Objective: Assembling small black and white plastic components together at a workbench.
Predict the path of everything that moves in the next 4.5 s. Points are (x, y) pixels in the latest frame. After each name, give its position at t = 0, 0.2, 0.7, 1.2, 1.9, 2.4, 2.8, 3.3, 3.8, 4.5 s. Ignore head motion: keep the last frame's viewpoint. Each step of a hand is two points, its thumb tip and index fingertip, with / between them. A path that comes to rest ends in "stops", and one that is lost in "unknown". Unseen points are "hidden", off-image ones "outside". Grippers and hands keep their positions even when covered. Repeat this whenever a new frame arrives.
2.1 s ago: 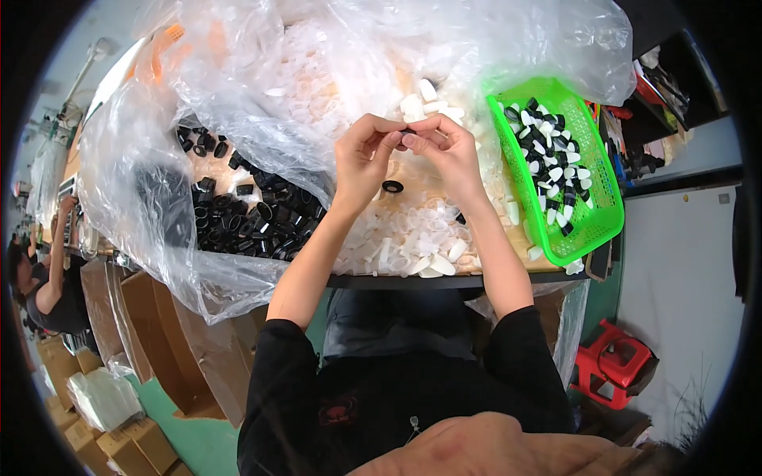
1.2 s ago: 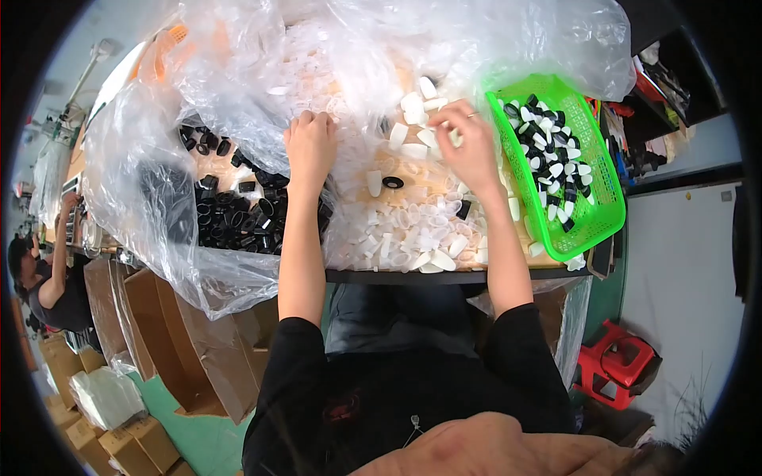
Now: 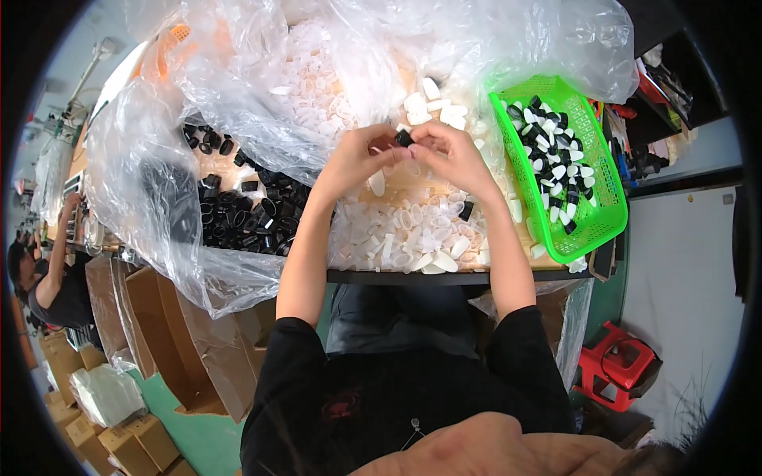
black oval plastic collar: (404, 138) (393, 119) (373, 107) (399, 125) (408, 124) (417, 124) (405, 122) (406, 120) (400, 126) (418, 123)
white plastic tip: (377, 183) (377, 183) (395, 144) (414, 128) (423, 130) (434, 131) (419, 124) (423, 122) (418, 128) (429, 125)
left hand: (404, 155)/(398, 148) (390, 129)/(389, 122) (367, 114)/(369, 96) (392, 131)/(397, 115) (399, 137)/(392, 122) (388, 131)/(394, 131) (398, 133)/(396, 118) (393, 128)/(396, 118) (390, 128)/(391, 123) (399, 129)/(401, 131)
right hand: (410, 155)/(410, 148) (403, 139)/(398, 130) (394, 153)/(403, 140) (414, 134)/(424, 129) (412, 142)/(422, 130) (422, 148)/(433, 134) (416, 138)/(417, 127) (422, 130)/(422, 120) (409, 135)/(412, 121) (411, 136)/(412, 117)

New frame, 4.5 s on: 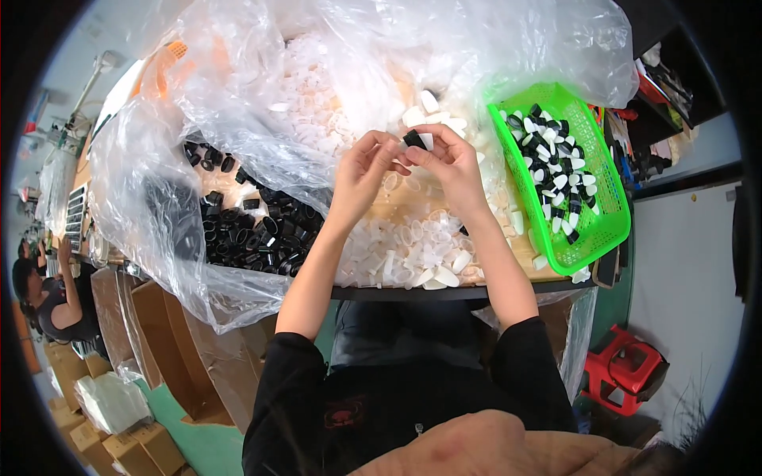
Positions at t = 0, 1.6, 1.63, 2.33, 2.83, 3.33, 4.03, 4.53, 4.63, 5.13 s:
black oval plastic collar: (414, 142) (404, 144) (403, 145) (398, 148) (403, 154) (402, 149) (409, 141) (410, 143) (408, 145) (404, 149)
white plastic tip: (426, 142) (387, 148) (386, 148) (397, 148) hidden hidden (391, 147) (395, 150) (395, 155) (389, 151)
left hand: (396, 146)/(399, 148) (393, 150)/(396, 150) (392, 150)/(395, 151) (390, 156)/(393, 135) (400, 164)/(403, 147) (394, 157)/(394, 139) (394, 149)/(398, 155) (390, 144)/(397, 149) (390, 142)/(401, 143) (397, 153)/(403, 138)
right hand: (409, 153)/(410, 133) (404, 159)/(416, 145) (404, 160)/(415, 146) (411, 157)/(414, 147) (418, 157)/(419, 152) (416, 164)/(420, 152) (413, 153)/(411, 145) (414, 156)/(411, 148) (413, 158)/(410, 149) (416, 157)/(419, 141)

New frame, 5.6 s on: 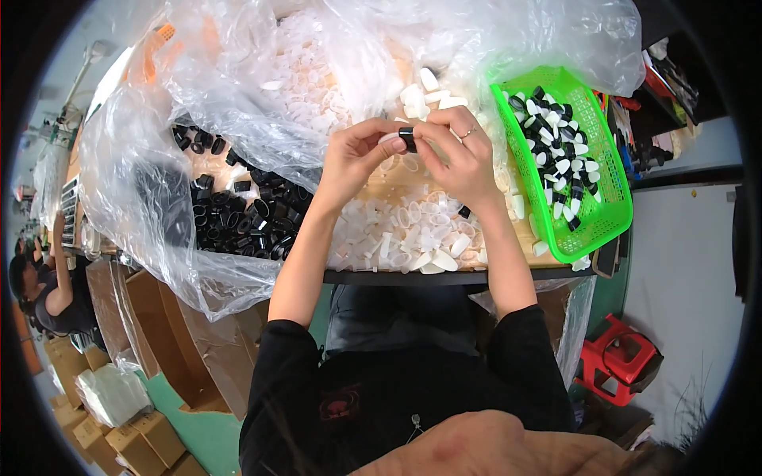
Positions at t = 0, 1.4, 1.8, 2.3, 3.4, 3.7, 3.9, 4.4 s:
black oval plastic collar: (407, 139) (393, 122) (392, 120) (380, 110) (400, 126) (405, 133) (402, 131) (396, 122)
white plastic tip: (388, 139) (392, 124) (392, 122) (379, 111) (400, 126) (404, 133) (402, 131) (396, 122)
left hand: (403, 142)/(407, 130) (393, 133)/(393, 109) (393, 132)/(393, 107) (379, 121)/(375, 97) (402, 141)/(397, 116) (407, 147)/(404, 120) (405, 147)/(401, 119) (395, 136)/(392, 110)
right hand: (421, 138)/(421, 132) (431, 159)/(430, 154) (436, 141)/(437, 136) (403, 181)/(401, 175) (429, 135)/(430, 128) (423, 140)/(419, 132) (424, 140)/(418, 133) (452, 135)/(448, 130)

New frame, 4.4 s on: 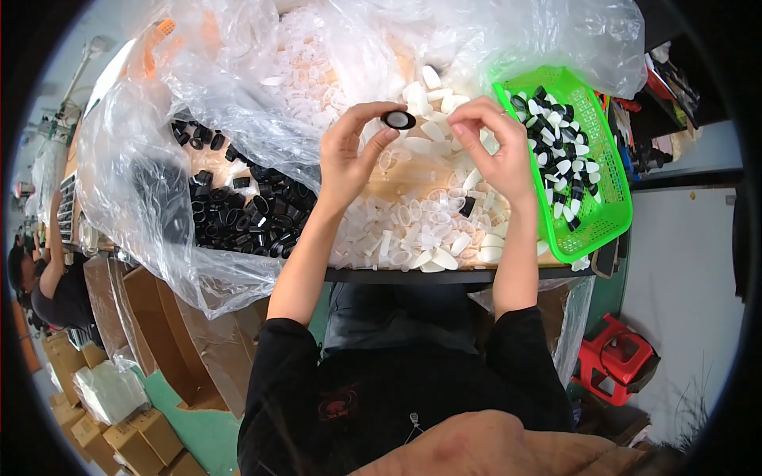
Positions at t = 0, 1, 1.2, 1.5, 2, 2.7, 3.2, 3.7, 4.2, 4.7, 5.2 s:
black oval plastic collar: (398, 119) (388, 110) (389, 112) (404, 122) (402, 124) (437, 105) hidden hidden hidden hidden hidden
clear oval plastic insert: hidden hidden hidden (421, 123) (405, 124) (436, 105) hidden hidden hidden hidden hidden
black oval plastic collar: hidden hidden hidden hidden hidden hidden hidden (370, 108) (394, 124) stops
left hand: (397, 133)/(394, 106) (388, 121)/(384, 103) (390, 123)/(386, 103) (398, 133)/(398, 113) (398, 127)/(402, 112) (379, 125)/(383, 112) (272, 176)/(263, 173) (380, 123)/(379, 95) (397, 135)/(405, 110) (395, 136)/(406, 110) (386, 127)/(391, 104)
right hand: (455, 132)/(450, 127) (423, 184)/(421, 178) (422, 173)/(419, 170) (432, 131)/(426, 123) (409, 130)/(410, 116) (448, 108)/(452, 100) (507, 101)/(511, 87) (432, 126)/(430, 113) (412, 132)/(429, 118) (409, 133)/(421, 120) (398, 141)/(417, 113)

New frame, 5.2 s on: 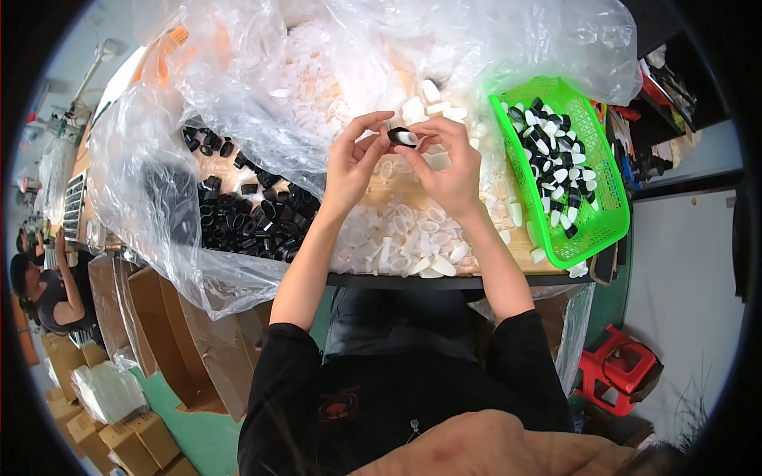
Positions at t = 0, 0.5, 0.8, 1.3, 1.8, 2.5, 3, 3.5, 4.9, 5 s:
white plastic tip: (407, 139) (388, 138) (391, 137) (386, 137) (392, 136) (390, 135) (392, 134) hidden hidden hidden
left hand: (387, 139)/(392, 117) (390, 141)/(388, 141) (381, 139)/(380, 142) (390, 136)/(390, 145) (389, 135)/(393, 144) (385, 137)/(387, 149) (381, 134)/(386, 146) (394, 141)/(399, 142) (399, 157)/(399, 131) (396, 156)/(397, 131)
right hand: (398, 152)/(416, 125) (406, 144)/(412, 131) (412, 139)/(411, 127) (408, 139)/(405, 128) (411, 136)/(406, 127) (411, 135)/(406, 126) (412, 134)/(408, 126) (408, 145)/(406, 138) (414, 150)/(411, 143) (415, 149)/(410, 142)

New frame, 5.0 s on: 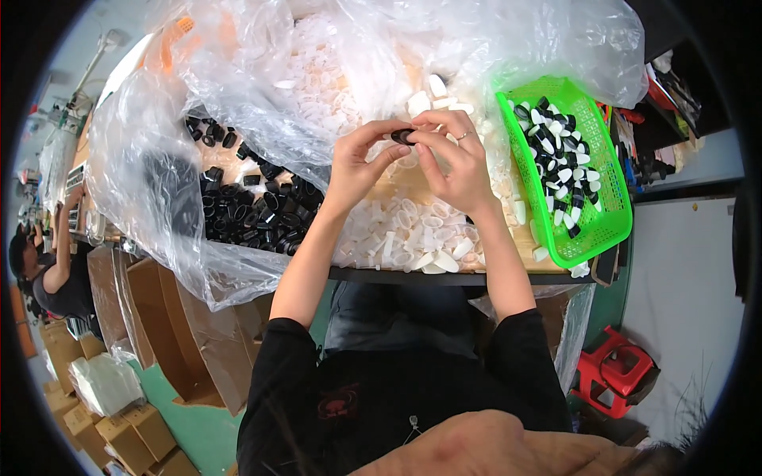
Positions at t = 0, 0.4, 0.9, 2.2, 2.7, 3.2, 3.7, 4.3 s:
black oval plastic collar: (404, 137) (385, 117) (402, 130) hidden hidden hidden hidden hidden
white plastic tip: hidden hidden hidden hidden (443, 106) (420, 128) stops
left hand: (403, 149)/(404, 124) (390, 131)/(382, 107) (404, 142)/(404, 121) (279, 186)/(269, 183) (396, 121)/(397, 98) (402, 132)/(410, 108) (398, 130)/(409, 109) (389, 122)/(391, 109)
right hand: (422, 142)/(417, 135) (416, 164)/(412, 160) (426, 140)/(417, 132) (489, 113)/(487, 104) (445, 117)/(444, 106) (427, 132)/(427, 122) (414, 134)/(418, 122) (413, 140)/(434, 118)

